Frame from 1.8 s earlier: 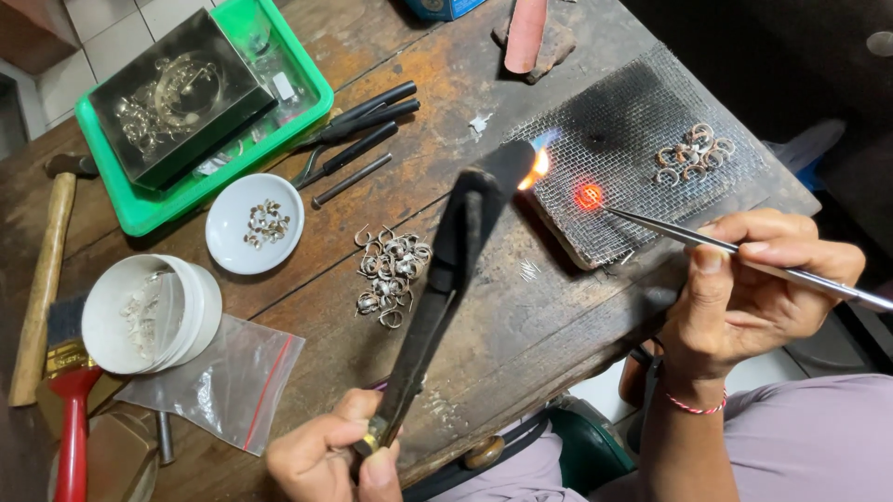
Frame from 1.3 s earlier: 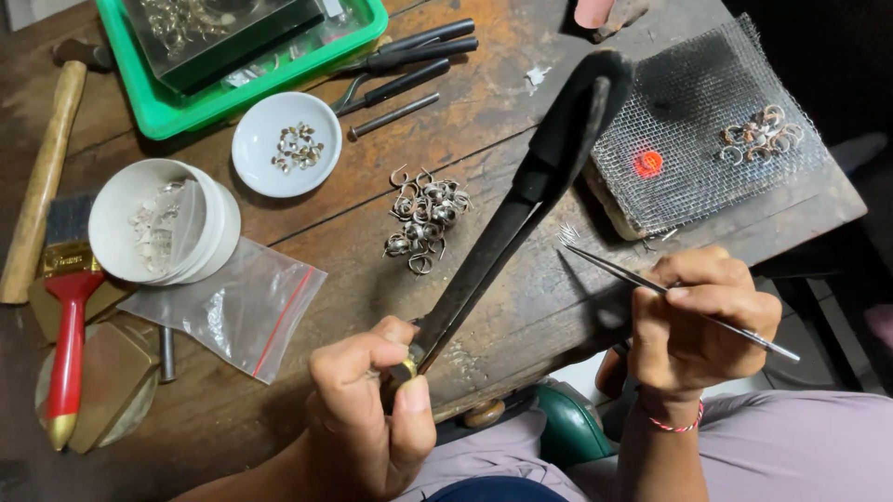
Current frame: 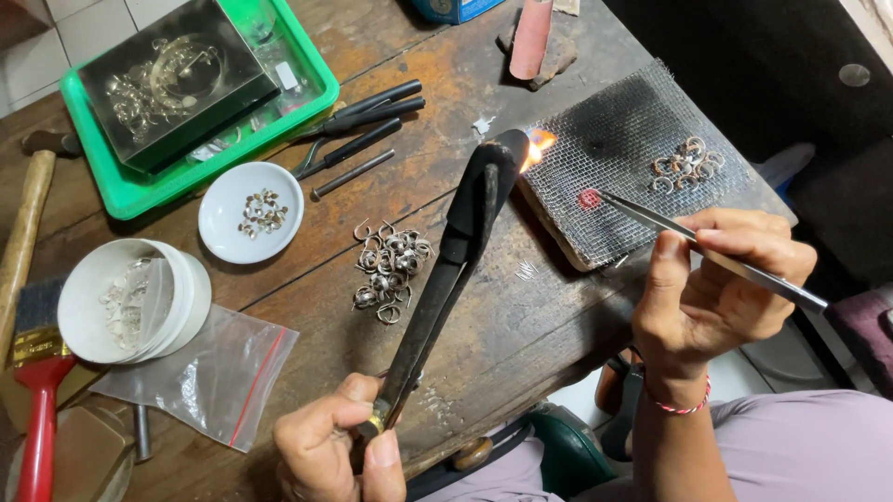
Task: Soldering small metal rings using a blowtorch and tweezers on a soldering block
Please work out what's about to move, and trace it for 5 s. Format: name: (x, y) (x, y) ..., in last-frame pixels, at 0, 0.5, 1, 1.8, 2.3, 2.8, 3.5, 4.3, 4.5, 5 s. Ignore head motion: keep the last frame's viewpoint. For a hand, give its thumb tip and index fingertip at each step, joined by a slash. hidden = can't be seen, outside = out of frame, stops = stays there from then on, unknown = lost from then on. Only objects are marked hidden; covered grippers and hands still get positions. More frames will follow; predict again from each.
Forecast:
black gas blowtorch: (446, 279) (448, 277) (424, 285) (456, 269) (459, 271) (461, 270) (466, 258) (487, 310) (483, 310) (499, 316)
steel tweezers: (712, 251) (727, 247) (861, 241) (524, 303) (531, 298) (532, 320) (588, 308) (658, 293) (627, 277) (734, 330)
small silver ring: (590, 198) (590, 198) (710, 160) hidden hidden hidden hidden hidden hidden hidden
left hand: (383, 436)/(357, 412) (380, 435)/(356, 409) (381, 419)/(364, 437) (369, 462)/(354, 422) (373, 458)/(355, 414) (376, 457)/(355, 410) (376, 454)/(356, 407) (395, 467)/(383, 424) (399, 460)/(383, 418) (411, 448)/(396, 413)
right hand: (679, 229)/(708, 239) (696, 229)/(734, 242) (837, 216)/(864, 238) (491, 297)/(513, 295) (497, 291)/(517, 290) (496, 300)/(510, 315) (544, 302)/(571, 303) (638, 276)/(637, 296) (633, 276)/(607, 275) (682, 287)/(685, 295)

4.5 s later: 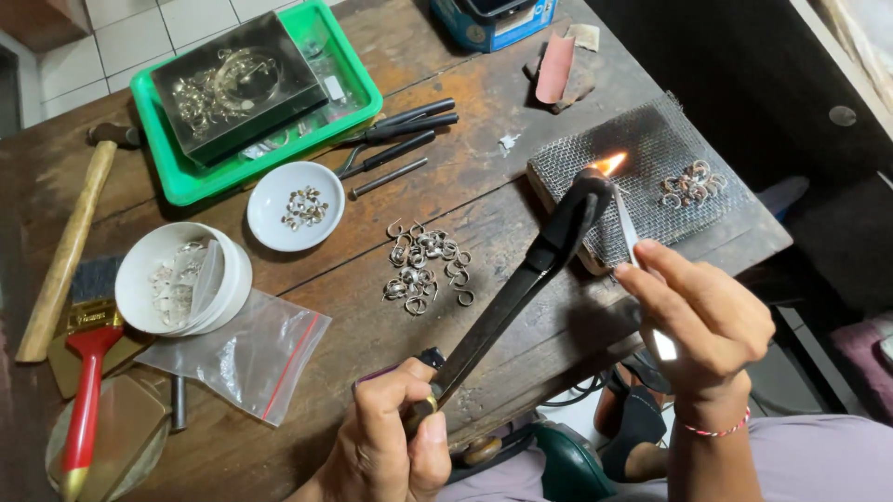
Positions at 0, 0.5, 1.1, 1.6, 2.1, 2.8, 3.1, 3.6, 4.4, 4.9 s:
black gas blowtorch: (513, 296) (526, 305) (496, 297) (490, 293) (499, 295) (473, 280) (476, 282) (483, 282) (471, 282) (489, 287)
steel tweezers: (643, 272) (737, 320) (746, 227) (746, 230) (723, 259) (704, 258) (697, 258) (640, 268) (746, 232) (733, 228)
small silver ring: hidden hidden (618, 203) (620, 203) (620, 203) (594, 213) (594, 214) (620, 181) (615, 189) (615, 189)
left hand: (434, 426)/(419, 388) (444, 417)/(430, 385) (429, 415)/(408, 393) (429, 410)/(404, 391) (436, 411)/(414, 391) (421, 411)/(397, 388) (423, 414)/(401, 387) (424, 414)/(403, 384) (419, 407)/(389, 391) (432, 403)/(407, 389)
right hand: (649, 271)/(626, 270) (692, 282)/(694, 290) (716, 223)/(760, 223) (714, 224)/(758, 229) (691, 245)/(730, 257) (672, 246)/(713, 254) (666, 242)/(707, 256) (626, 281)/(622, 273) (706, 218)/(753, 226) (700, 220)/(749, 228)

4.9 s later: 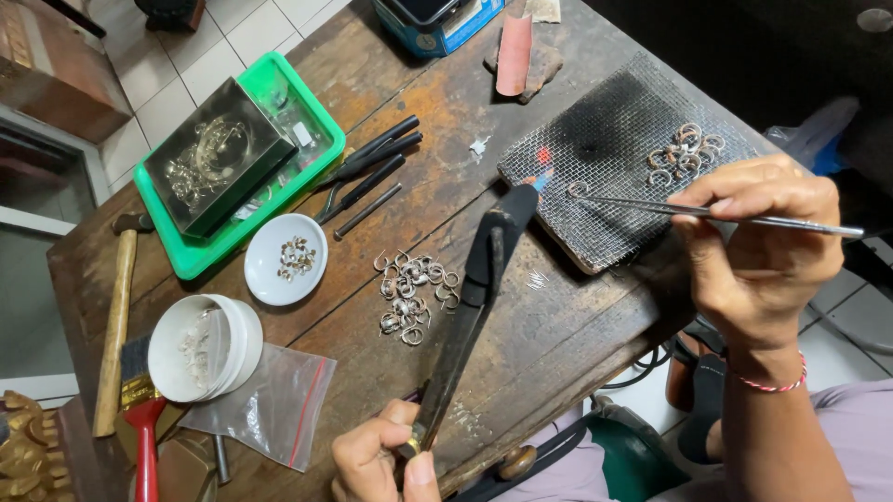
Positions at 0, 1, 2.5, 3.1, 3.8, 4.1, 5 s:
black gas blowtorch: (467, 318) (459, 313) (465, 320) (479, 316) (477, 318) (494, 323) (502, 327)
steel tweezers: (719, 213) (693, 227) (734, 247) (724, 248) (715, 252) stops
left hand: (417, 452)/(397, 436) (413, 450)/(393, 436) (414, 456)/(392, 438) (429, 453)/(409, 427) (430, 455)/(411, 429) (433, 458)/(415, 435) (434, 459)/(421, 439)
right hand: (680, 210)/(737, 212) (652, 214)/(698, 219) (703, 232)/(751, 243) (687, 235)/(735, 245) (678, 236)/(726, 251) stops

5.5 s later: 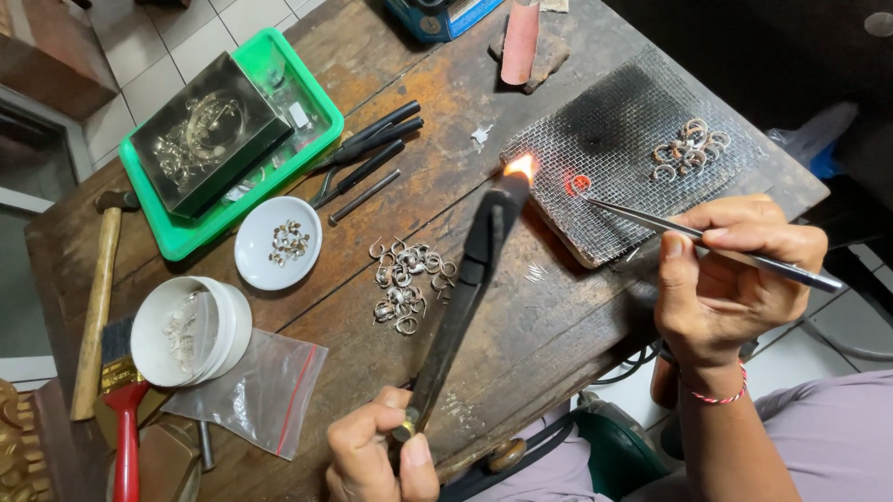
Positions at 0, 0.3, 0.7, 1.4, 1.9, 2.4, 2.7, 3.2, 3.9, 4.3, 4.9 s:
black gas blowtorch: (459, 304) (493, 314) (497, 314) (510, 320) (446, 312) (504, 317) (511, 322) (498, 314) stops
left hand: (415, 438)/(393, 418) (427, 446)/(409, 424) (429, 445)/(414, 423) (432, 447)/(417, 425) (415, 446)/(378, 470) (429, 448)/(415, 427) (435, 448)/(421, 425) (430, 445)/(414, 427) (437, 447)/(420, 424) stops

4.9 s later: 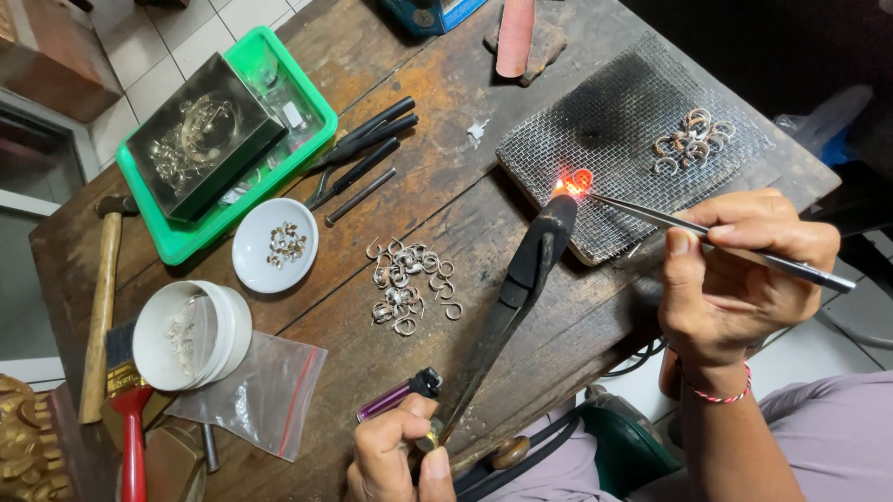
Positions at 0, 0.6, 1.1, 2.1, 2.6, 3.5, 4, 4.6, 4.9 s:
black gas blowtorch: (501, 315) (392, 276) (423, 297) (464, 296) (465, 294) (451, 297) (442, 299) (442, 295) (451, 301)
steel tweezers: (720, 240) (719, 282) (626, 326) (723, 234) (696, 215) (798, 182) (734, 290) (524, 324) (538, 337)
small silver ring: (580, 180) (580, 180) (580, 180) (580, 180) (580, 180) (661, 140) hidden hidden hidden
left hand: (433, 449)/(420, 426) (383, 459)/(344, 435) (385, 462)/(360, 435) (406, 439)/(392, 420) (404, 436)/(393, 418) unknown
right hand: (683, 220)/(727, 237) (681, 274)/(737, 283) (594, 318)/(623, 327) (679, 207)/(721, 224) (663, 199)/(694, 212) (765, 164)/(794, 181) (697, 269)/(749, 295) (502, 325)/(523, 322) (519, 333)/(537, 329)

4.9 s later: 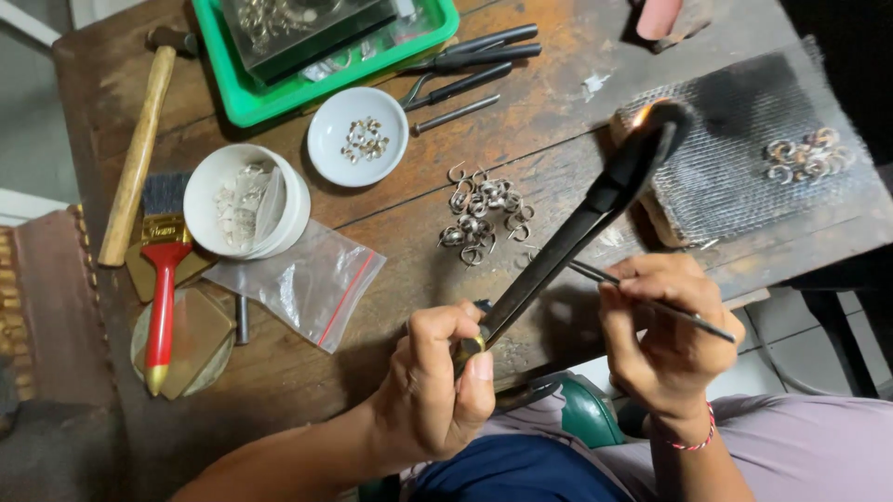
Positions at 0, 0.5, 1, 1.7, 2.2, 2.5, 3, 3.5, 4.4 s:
black gas blowtorch: (569, 240) (558, 244) (574, 249) (568, 247) (573, 246) (541, 219) (551, 237) (525, 231) (570, 265)
steel tweezers: (635, 294) outside (874, 242) (842, 228) (877, 206) outside outside (857, 258) (856, 233)
small silver ring: (526, 259) (720, 183) (723, 163) (702, 174) (698, 173) (698, 173) (698, 173) (698, 173) (709, 171)
left hand: (479, 367)/(467, 325) (490, 370)/(469, 335) (496, 367)/(477, 341) (495, 365)/(479, 341) (491, 363)/(481, 333) (477, 355)/(462, 327) (481, 360)/(463, 327) (465, 366)/(440, 337) (488, 374)/(468, 347)
right hand: (613, 288)/(640, 287) (858, 219)/(837, 227) (833, 216)/(866, 230) (803, 203)/(827, 213) (839, 190)/(869, 190) (891, 216)/outside (882, 225)/outside (826, 235)/(873, 252) (826, 213)/(871, 237)

